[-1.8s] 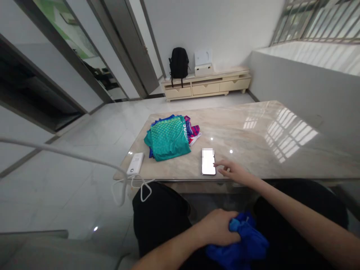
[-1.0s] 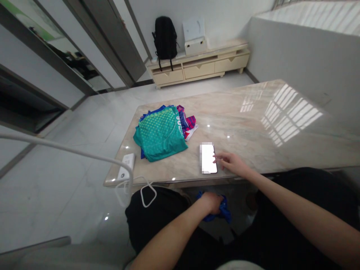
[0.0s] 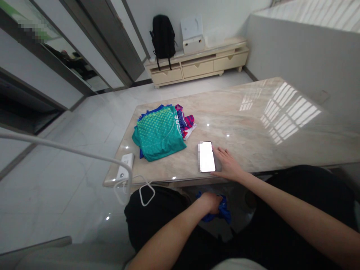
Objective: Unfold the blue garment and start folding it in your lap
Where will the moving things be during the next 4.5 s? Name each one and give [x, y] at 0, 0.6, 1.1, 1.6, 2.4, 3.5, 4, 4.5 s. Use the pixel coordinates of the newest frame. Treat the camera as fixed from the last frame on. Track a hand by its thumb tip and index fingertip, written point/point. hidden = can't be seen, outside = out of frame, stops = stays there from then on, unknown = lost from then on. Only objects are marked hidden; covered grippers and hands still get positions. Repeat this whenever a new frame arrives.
right hand: [212, 173]/[212, 147] [212, 171]/[210, 149] [215, 163]/[210, 161] [218, 161]/[210, 160] [217, 162]/[210, 162] [219, 164]/[211, 166] [219, 162]/[211, 163] [219, 162]/[212, 163]

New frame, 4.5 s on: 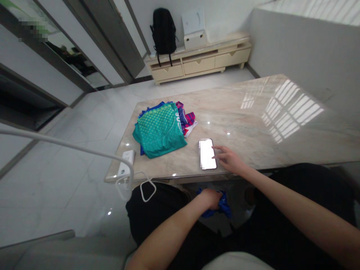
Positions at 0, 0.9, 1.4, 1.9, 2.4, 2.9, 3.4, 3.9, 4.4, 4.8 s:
blue patterned garment: [220, 205] [220, 205] [220, 206] [224, 212] [229, 222] [220, 234] [227, 234] [240, 214] [237, 219] [240, 218]
left hand: [220, 211]/[220, 199] [220, 211]/[220, 199] [223, 212]/[222, 199] [230, 206]/[224, 194] [219, 220]/[215, 206] [196, 231]/[194, 216] [218, 239]/[213, 206] [220, 221]/[221, 200] [234, 230]/[232, 217] [223, 229]/[227, 220]
right hand: [220, 159]/[212, 160] [222, 159]/[212, 157] [222, 163]/[215, 166] [225, 194]/[222, 193] [243, 215]/[237, 200] [235, 221]/[232, 215] [233, 227]/[228, 217] [254, 208]/[242, 190] [248, 206]/[236, 184] [258, 206]/[248, 178]

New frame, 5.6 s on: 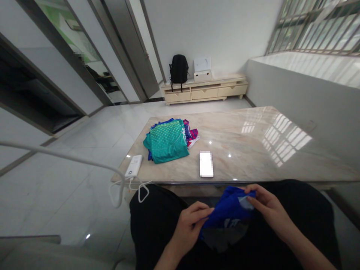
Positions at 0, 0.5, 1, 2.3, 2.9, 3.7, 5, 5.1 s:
blue patterned garment: [229, 208] [229, 211] [227, 209] [235, 213] [236, 213] [250, 209] [264, 216] [270, 218]
left hand: [208, 217]/[217, 211] [214, 220]/[221, 217] [209, 220]/[219, 211] [211, 212]/[212, 210] [210, 218]/[208, 216] [187, 200]/[191, 201] [190, 190]/[191, 191] [196, 187]/[196, 187]
right hand: [246, 195]/[245, 194] [247, 195]/[248, 197] [239, 194]/[243, 189] [248, 208]/[242, 207] [262, 200]/[256, 198] [285, 196]/[277, 193] unknown

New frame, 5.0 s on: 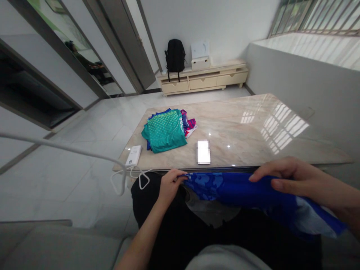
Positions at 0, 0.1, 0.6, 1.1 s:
blue patterned garment: [253, 194] [257, 194] [235, 191] [233, 187]
left hand: [186, 174]/[187, 176] [192, 172]/[192, 172] [244, 239]/[221, 190] [230, 202]/[224, 186]

